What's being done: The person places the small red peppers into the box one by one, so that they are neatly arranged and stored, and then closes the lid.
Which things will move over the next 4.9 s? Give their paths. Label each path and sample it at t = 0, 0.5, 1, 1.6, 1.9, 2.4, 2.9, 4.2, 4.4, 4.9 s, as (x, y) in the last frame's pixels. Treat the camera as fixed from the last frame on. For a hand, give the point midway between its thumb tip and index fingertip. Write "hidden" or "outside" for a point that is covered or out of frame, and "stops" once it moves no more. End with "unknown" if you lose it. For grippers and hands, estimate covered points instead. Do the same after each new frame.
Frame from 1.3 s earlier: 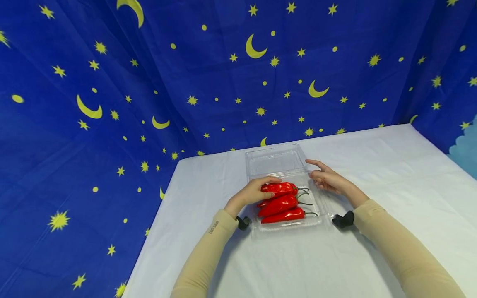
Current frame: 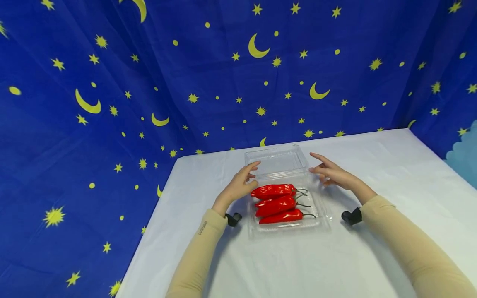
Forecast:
clear plastic box with hinged lid: (281, 190) (281, 190) (281, 190) (280, 182) (281, 188) (284, 200) (284, 200) (284, 201) (283, 200) (279, 195)
left hand: (257, 172) (243, 173) (245, 180) (245, 178) (244, 180) (243, 186) (244, 188) (244, 210) (245, 210) (242, 207)
right hand: (309, 161) (310, 166) (308, 170) (308, 167) (309, 171) (311, 175) (313, 175) (321, 207) (321, 206) (315, 199)

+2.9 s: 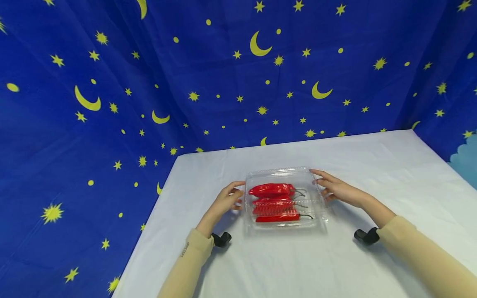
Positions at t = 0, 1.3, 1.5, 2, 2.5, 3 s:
clear plastic box with hinged lid: (283, 200) (283, 202) (282, 201) (278, 195) stops
left hand: (243, 188) (243, 210) (243, 210) (241, 207) stops
right hand: (314, 176) (320, 208) (320, 208) (314, 201) (312, 197) (312, 195)

